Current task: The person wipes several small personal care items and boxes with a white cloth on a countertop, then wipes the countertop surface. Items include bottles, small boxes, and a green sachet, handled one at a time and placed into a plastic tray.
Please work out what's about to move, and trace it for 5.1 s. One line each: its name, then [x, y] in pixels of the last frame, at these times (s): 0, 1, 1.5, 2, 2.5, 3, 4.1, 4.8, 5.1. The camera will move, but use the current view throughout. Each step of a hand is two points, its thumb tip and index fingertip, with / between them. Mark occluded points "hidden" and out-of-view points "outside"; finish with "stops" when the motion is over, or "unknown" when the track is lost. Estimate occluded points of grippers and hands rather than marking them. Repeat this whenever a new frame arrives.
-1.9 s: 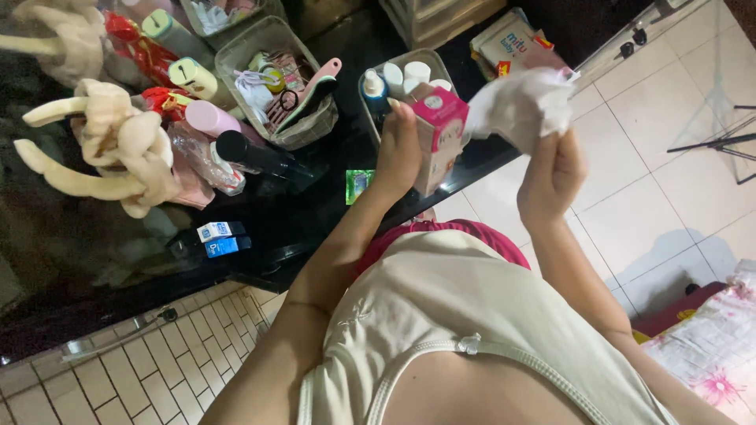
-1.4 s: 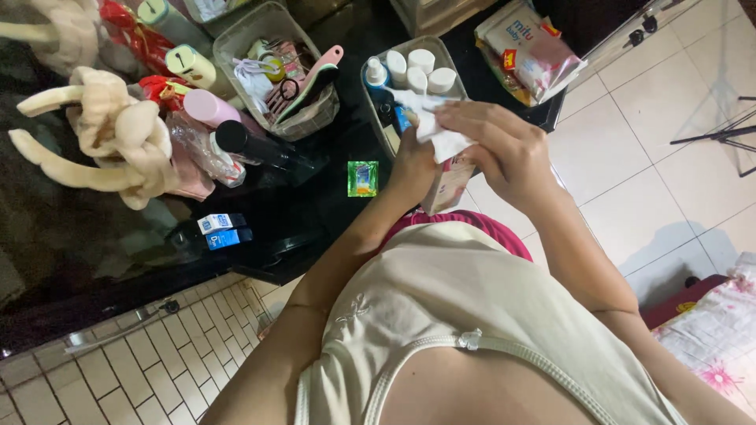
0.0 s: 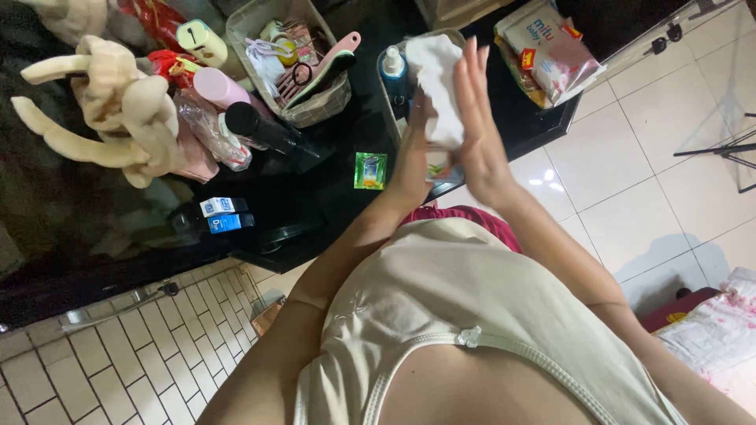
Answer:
white wet wipe: [438, 92] [433, 98] [481, 87] [471, 100] [423, 136] [441, 152] [446, 105] [438, 156] [471, 99]
pink and white Veet box: [438, 156] [447, 128] [453, 111] [444, 104] [412, 82] [419, 99] [442, 158] [394, 97] [434, 147]
left hand: [458, 131]/[431, 87] [418, 103]/[416, 72] [457, 124]/[441, 66] [450, 119]/[437, 71] [383, 75]/[433, 44] [389, 80]/[456, 57] [430, 127]/[429, 93] [385, 80]/[374, 27] [427, 131]/[436, 120]
right hand: [472, 140]/[463, 67] [451, 133]/[446, 84] [468, 129]/[472, 90] [451, 145]/[474, 80] [445, 148]/[432, 127] [455, 154]/[447, 149] [466, 136]/[469, 64] [461, 158]/[454, 151] [491, 135]/[484, 116]

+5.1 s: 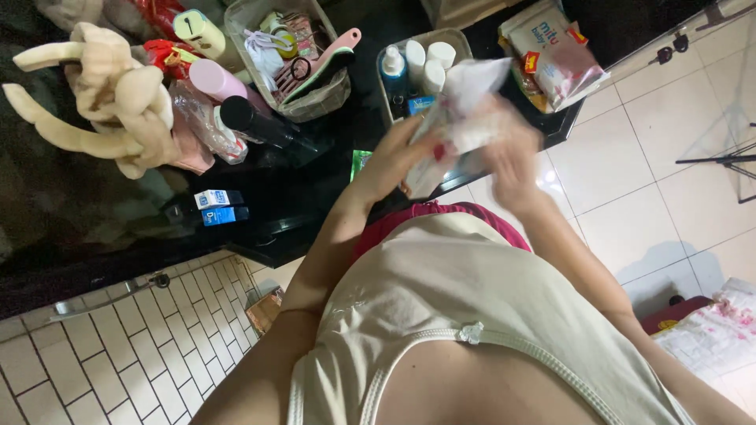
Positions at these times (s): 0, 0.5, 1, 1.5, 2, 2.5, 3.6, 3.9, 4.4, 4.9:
white wet wipe: [472, 100] [457, 139] [446, 103] [452, 94] [446, 92] [418, 110] [511, 109] [498, 131] [519, 119] [476, 70]
pink and white Veet box: [433, 148] [426, 156] [423, 142] [434, 122] [431, 118] [426, 125] hidden hidden [439, 142] hidden
white, blue and pink Veet box: hidden hidden hidden hidden hidden hidden [454, 124] [456, 134] [449, 120] [454, 155]
left hand: [427, 132]/[437, 121] [434, 143]/[447, 133] [434, 126]/[440, 94] [451, 149]/[430, 71] [400, 128]/[386, 95] [427, 139]/[414, 118] [448, 141]/[455, 110] [451, 148]/[465, 125] [453, 140]/[450, 109] [444, 102]/[442, 85]
right hand: [491, 137]/[484, 118] [477, 141]/[467, 124] [467, 113]/[459, 91] [443, 129]/[453, 85] [439, 119]/[444, 83] [428, 132]/[421, 102] [526, 100]/[513, 106] [509, 123]/[498, 130] [533, 118]/[514, 119] [482, 107]/[479, 86]

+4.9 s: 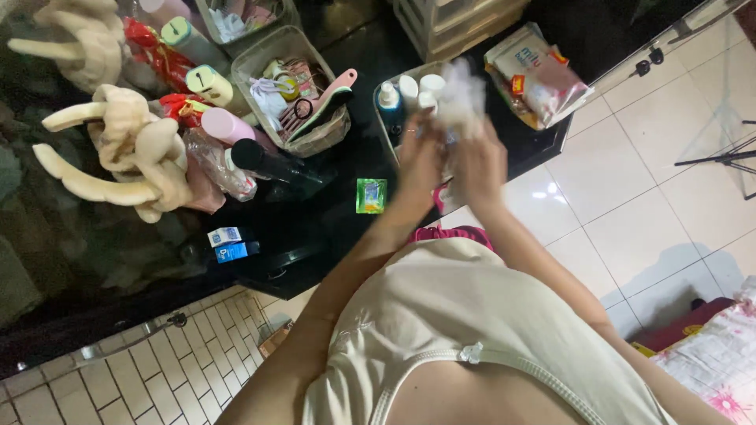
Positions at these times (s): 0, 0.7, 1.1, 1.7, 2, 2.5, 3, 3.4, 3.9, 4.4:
white wet wipe: [458, 100] [456, 144] [494, 104] [395, 164] [402, 138] [428, 130] [438, 120] [434, 144] [422, 162] [454, 151]
white, blue and pink Veet box: [445, 177] [441, 185] [464, 164] [391, 109] [401, 118] [419, 134] [437, 151] [413, 134] [399, 131] [419, 134]
left hand: [432, 129]/[429, 114] [397, 110]/[403, 103] [472, 191]/[447, 135] [385, 113]/[384, 80] [418, 167]/[404, 143] [427, 171]/[415, 135] [421, 157]/[423, 136] [396, 145]/[400, 125] [391, 152]/[381, 128] [411, 144]/[406, 123]
right hand: [466, 133]/[462, 114] [465, 144]/[450, 135] [513, 104]/[495, 95] [410, 216]/[405, 158] [423, 164]/[419, 114] [442, 142]/[451, 97] [453, 140]/[466, 86] [438, 168]/[450, 118] [431, 190]/[436, 150] [431, 166]/[441, 122]

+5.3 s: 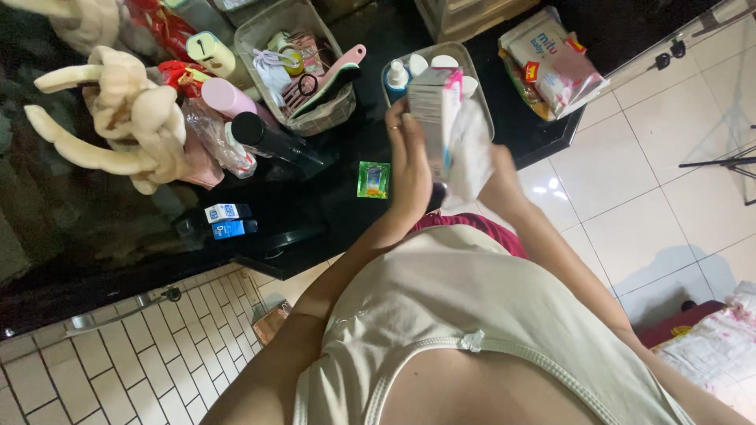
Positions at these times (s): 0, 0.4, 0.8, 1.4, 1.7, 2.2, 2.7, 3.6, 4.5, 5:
white wet wipe: [469, 153] [500, 120] [455, 144] [426, 175] [432, 176] [432, 164] [433, 157] [419, 177] [490, 98] [442, 139]
white, blue and pink Veet box: [433, 118] [448, 163] [434, 190] [420, 103] [415, 114] [408, 106] [410, 110] [358, 84] [420, 127] [444, 176]
left hand: [406, 125]/[410, 101] [431, 145]/[439, 136] [433, 140]/[439, 131] [440, 138]/[407, 96] [420, 140]/[402, 108] [428, 138]/[394, 105] [412, 141]/[397, 123] [326, 85]/[349, 59] [422, 128]/[410, 112] [457, 169]/[438, 124]
right hand: [458, 165]/[453, 156] [489, 149]/[478, 129] [471, 145]/[463, 117] [445, 198]/[433, 154] [438, 202]/[438, 154] [438, 201]/[435, 150] [432, 181]/[435, 138] [436, 184]/[431, 165] [514, 106]/[518, 79] [468, 131]/[449, 112]

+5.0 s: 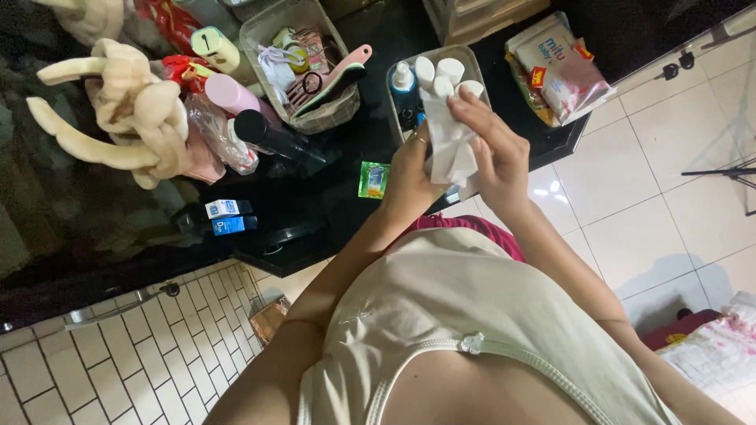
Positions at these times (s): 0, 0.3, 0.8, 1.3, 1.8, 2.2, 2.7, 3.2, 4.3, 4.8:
white wet wipe: [449, 138] [455, 139] [470, 113] [435, 123] [473, 117] [490, 135] [460, 123] [472, 114] [475, 81] [479, 95]
white, blue and pink Veet box: [449, 175] [451, 175] [450, 148] [439, 97] [440, 125] [450, 152] [443, 114] [453, 155] [455, 147] [454, 161]
left hand: [462, 168]/[444, 122] [440, 150]/[442, 138] [455, 150]/[443, 117] [435, 140]/[418, 105] [446, 138]/[435, 116] [453, 161]/[452, 136] [435, 154]/[438, 87] [446, 179]/[452, 124] [435, 128]/[445, 134] [434, 133]/[440, 144]
right hand: [475, 131]/[457, 111] [468, 128]/[448, 122] [494, 111]/[488, 99] [437, 147]/[436, 113] [463, 145]/[460, 114] [493, 130]/[490, 130] [438, 172]/[450, 132] [451, 143]/[510, 82] [490, 128]/[484, 101] [509, 107]/[489, 96]

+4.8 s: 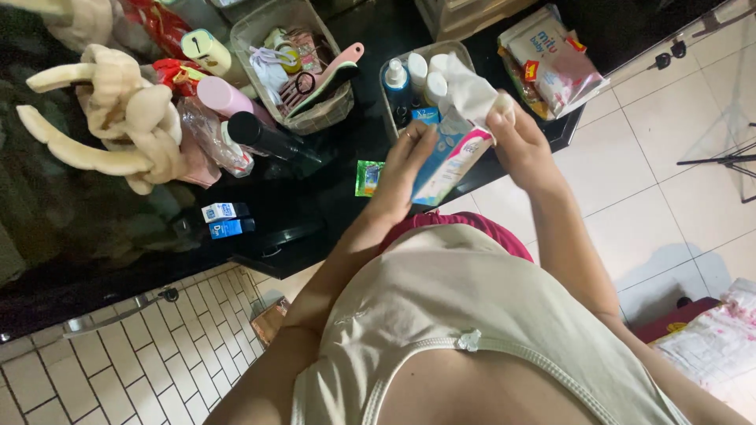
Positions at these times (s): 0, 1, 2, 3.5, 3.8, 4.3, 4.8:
white wet wipe: [475, 94] [464, 104] [460, 123] [517, 120] [467, 140] [432, 128] [435, 126]
pink and white Veet box: hidden [425, 147] [429, 143] [441, 154] hidden hidden hidden
white, blue and pink Veet box: [450, 162] [457, 132] [454, 138] [466, 146] hidden hidden hidden
small blue box: [425, 116] [425, 116] [425, 116] [432, 120] [433, 128] [407, 138] [405, 125]
left hand: [429, 134]/[436, 145] [422, 166]/[426, 159] [426, 154]/[422, 127] [437, 135]/[431, 105] [414, 108]/[428, 87] [392, 123]/[401, 87] [379, 99]/[383, 54]
right hand: [505, 107]/[484, 95] [479, 136]/[474, 99] [464, 145]/[462, 115] [552, 129]/[528, 108] [468, 169]/[457, 101] [426, 190]/[423, 129] [427, 189]/[425, 135]

